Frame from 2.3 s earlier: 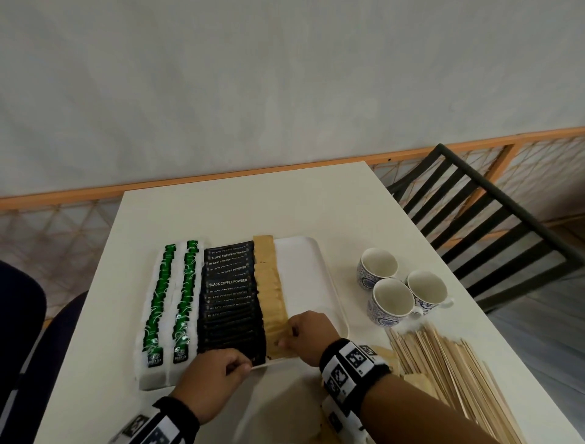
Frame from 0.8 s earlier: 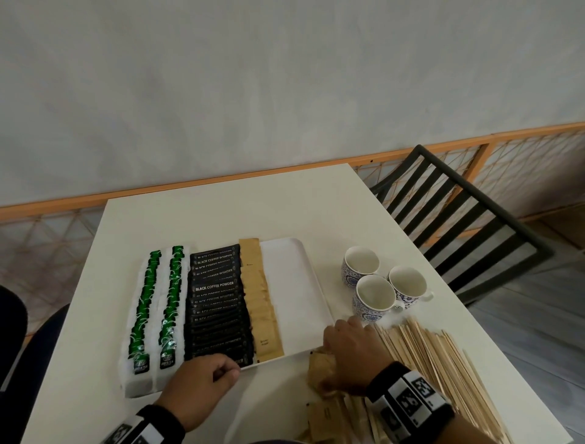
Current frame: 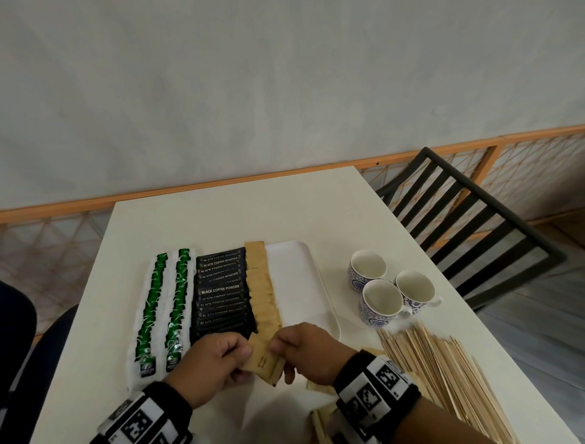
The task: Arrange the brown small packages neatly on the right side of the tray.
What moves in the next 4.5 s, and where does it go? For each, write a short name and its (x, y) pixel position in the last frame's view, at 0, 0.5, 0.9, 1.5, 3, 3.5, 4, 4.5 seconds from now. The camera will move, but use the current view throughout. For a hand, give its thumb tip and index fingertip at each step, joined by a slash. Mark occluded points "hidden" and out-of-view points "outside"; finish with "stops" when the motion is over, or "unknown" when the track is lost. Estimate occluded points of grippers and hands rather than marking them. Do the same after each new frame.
small brown paper packet: (263, 359) (270, 362) (287, 333) (287, 342) (272, 350) hidden hidden hidden
small brown paper packet: hidden hidden (318, 378) (318, 378) (317, 382) (278, 358) (272, 338) (276, 330)
left hand: (249, 351)/(248, 364) (256, 344)/(251, 360) (246, 393)/(263, 373) (242, 383)/(263, 363) (233, 379)/(254, 362) (264, 350)/(251, 358) (257, 327)/(257, 332) (262, 355)/(256, 358)
right hand: (271, 343)/(279, 364) (262, 361)/(285, 360) (286, 334)/(300, 338) (288, 338)/(300, 339) (322, 370)/(322, 363) (283, 350)/(281, 343) (274, 352)/(254, 337) (278, 329)/(290, 333)

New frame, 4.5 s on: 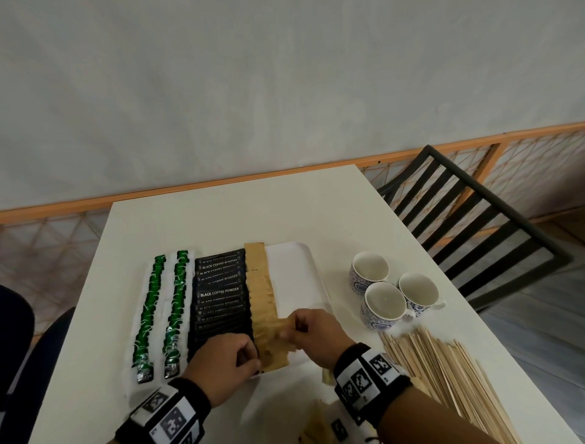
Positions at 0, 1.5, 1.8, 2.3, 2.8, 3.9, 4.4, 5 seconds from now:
small brown paper packet: (276, 335) (271, 355) (271, 355) (271, 355) hidden hidden hidden hidden
small brown paper packet: hidden hidden (338, 370) (329, 380) (279, 361) (277, 351) (270, 356) (272, 355)
left hand: (262, 361)/(256, 363) (249, 387)/(266, 365) (253, 371)/(261, 362) (252, 375)/(259, 367) (265, 362)/(259, 378) (247, 369)/(258, 360) (242, 374)/(253, 366) (242, 361)/(259, 351)
right hand: (278, 334)/(290, 338) (304, 348)/(307, 333) (341, 379)/(344, 348) (331, 359)/(330, 357) (283, 337)/(285, 347) (275, 342)/(291, 342) (274, 339)/(288, 324) (280, 331)/(283, 328)

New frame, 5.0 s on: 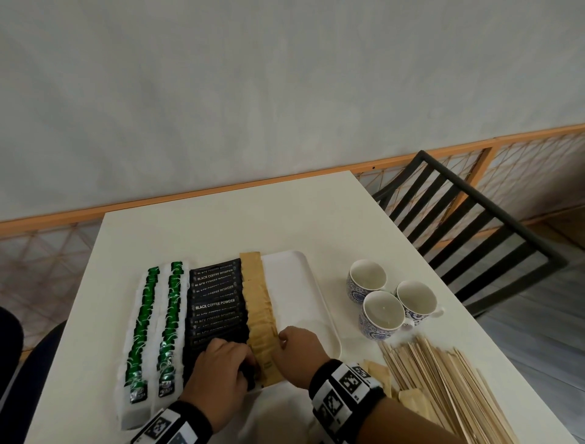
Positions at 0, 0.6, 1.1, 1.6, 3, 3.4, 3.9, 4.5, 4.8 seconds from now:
small brown paper packet: hidden hidden hidden hidden hidden hidden outside (293, 406) (346, 386)
left hand: (239, 377)/(256, 365) (241, 363)/(253, 349) (236, 374)/(249, 362) unknown
right hand: (278, 343)/(280, 340) (273, 322)/(275, 334) (268, 298)/(269, 301) unknown

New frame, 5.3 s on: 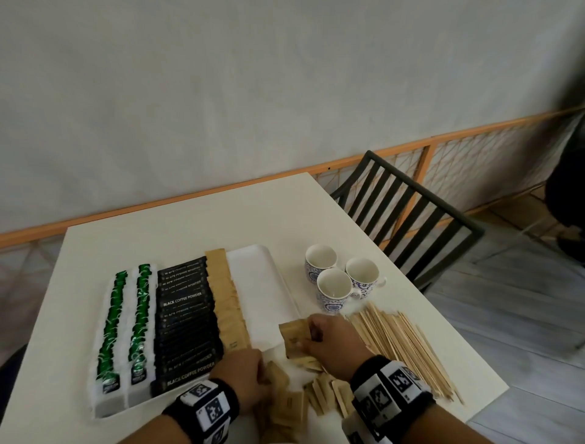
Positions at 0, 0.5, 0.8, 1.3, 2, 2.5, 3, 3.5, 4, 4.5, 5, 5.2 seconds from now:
small brown paper packet: (294, 337) (251, 264) (239, 251) (231, 250) (225, 237) (225, 237) hidden hidden hidden hidden hidden hidden
small brown paper packet: (276, 377) (231, 347) (198, 331) (194, 314) (195, 289) (237, 258) stops
small brown paper packet: hidden hidden hidden hidden hidden hidden hidden hidden (283, 407) (262, 391) (263, 346) (260, 346)
left hand: (276, 387)/(261, 376) (229, 347)/(234, 338) (199, 333)/(196, 336) (199, 320)/(197, 329) (194, 297)/(192, 308) (184, 309)/(188, 314) (185, 315)/(189, 321) (235, 352)/(230, 353) (281, 420)/(269, 387) (262, 409)/(253, 404) (248, 411)/(245, 401) (249, 399)/(255, 375)
right hand: (296, 345)/(312, 343) (263, 268)/(260, 271) (250, 257)/(249, 261) (242, 257)/(245, 259) (194, 296)/(202, 296) (240, 256)/(247, 261) (236, 260)/(247, 254) (243, 268)/(248, 259) (288, 412)/(293, 384) (262, 394)/(266, 379) (263, 337)/(263, 332) (258, 334)/(258, 329)

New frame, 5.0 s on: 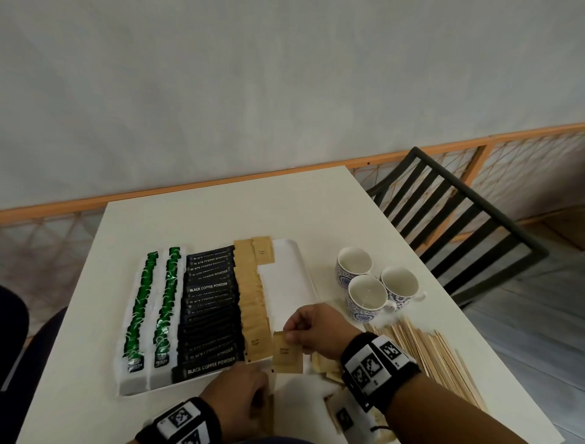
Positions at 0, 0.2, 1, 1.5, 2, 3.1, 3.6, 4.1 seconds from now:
small brown paper packet: (287, 352) (284, 352) (272, 260) (264, 259) (264, 256) (264, 256) (264, 256) hidden
small brown paper packet: hidden hidden hidden hidden hidden (258, 340) (263, 285) (266, 263)
small brown paper packet: hidden hidden hidden hidden hidden (225, 323) (224, 300) (213, 289)
left hand: (265, 415)/(263, 403) (267, 404)/(275, 379) unknown
right hand: (287, 341)/(288, 336) (281, 337)/(282, 333) (283, 254)/(279, 256) (274, 253)/(275, 250) (265, 281)/(269, 283) (263, 327)/(266, 325) (256, 287)/(263, 290) (265, 261)/(280, 263)

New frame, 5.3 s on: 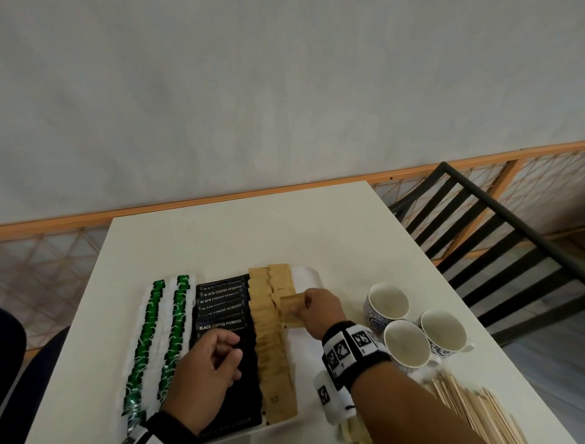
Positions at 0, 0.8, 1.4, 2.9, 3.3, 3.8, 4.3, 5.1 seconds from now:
small brown paper packet: hidden hidden hidden outside outside (308, 414) (299, 317) (288, 324)
small brown paper packet: hidden hidden hidden (353, 433) (334, 428) (286, 423) (255, 346) (248, 335)
left hand: (235, 354)/(239, 346) (232, 361)/(234, 352) (288, 423)/(290, 428) (346, 411)/(370, 416) (344, 435)/outside (302, 406)/(280, 416) (244, 350)/(251, 335) (241, 344)/(235, 339)
right hand: (292, 305)/(309, 310) (287, 308)/(297, 293) (322, 414)/(322, 392) outside outside (301, 420)/(301, 400) (304, 315)/(313, 326) (277, 307)/(288, 320)

